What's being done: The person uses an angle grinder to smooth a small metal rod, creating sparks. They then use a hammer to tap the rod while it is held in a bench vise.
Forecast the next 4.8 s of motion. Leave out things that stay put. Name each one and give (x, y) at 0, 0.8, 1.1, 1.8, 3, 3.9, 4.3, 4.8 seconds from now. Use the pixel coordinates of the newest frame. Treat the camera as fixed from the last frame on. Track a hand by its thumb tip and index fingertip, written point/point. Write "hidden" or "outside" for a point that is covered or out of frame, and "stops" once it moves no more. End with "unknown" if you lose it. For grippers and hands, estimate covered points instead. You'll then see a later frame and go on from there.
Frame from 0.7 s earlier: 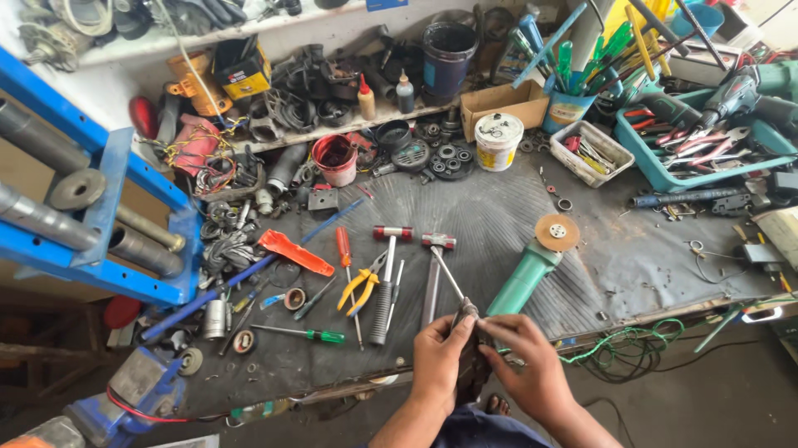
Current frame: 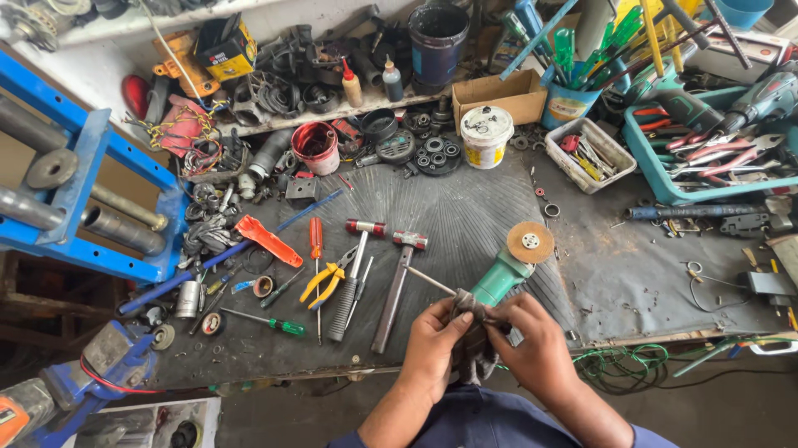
thin metal rod: (438, 285) (512, 307) (510, 301) (553, 398) (583, 343) (589, 323) (602, 321) (553, 300)
dirty gray rag: (471, 342) (495, 353) (502, 352) (557, 443) (529, 362) (524, 365) (547, 351) (535, 353)
left hand: (471, 315)/(472, 306) (495, 339)/(491, 328) (510, 350)/(503, 347) (559, 442)/(551, 441) (542, 380)/(520, 364) (551, 356)/(530, 347) (562, 349)/(552, 333) (530, 355)/(530, 337)
right hand: (490, 330)/(493, 314) (514, 348)/(515, 331) (516, 344)/(518, 336) (564, 439)/(552, 441) (555, 369)/(555, 365) (559, 345)/(544, 332) (567, 336)/(580, 338) (569, 353)/(545, 332)

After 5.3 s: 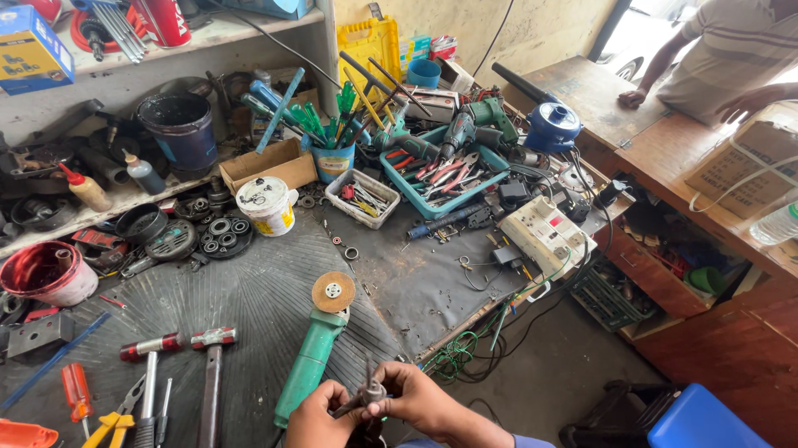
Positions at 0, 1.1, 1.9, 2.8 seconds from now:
thin metal rod: (370, 377) (336, 374) (386, 354) hidden
dirty gray rag: (362, 417) outside (360, 399) (213, 437)
left hand: (369, 410)/(343, 409) (349, 439)/(357, 422) (355, 417)/(338, 401) (204, 419)/(189, 417)
right hand: (367, 408)/(370, 393) (352, 445)/(325, 431) (357, 400)/(361, 383) (378, 319)/(379, 285)

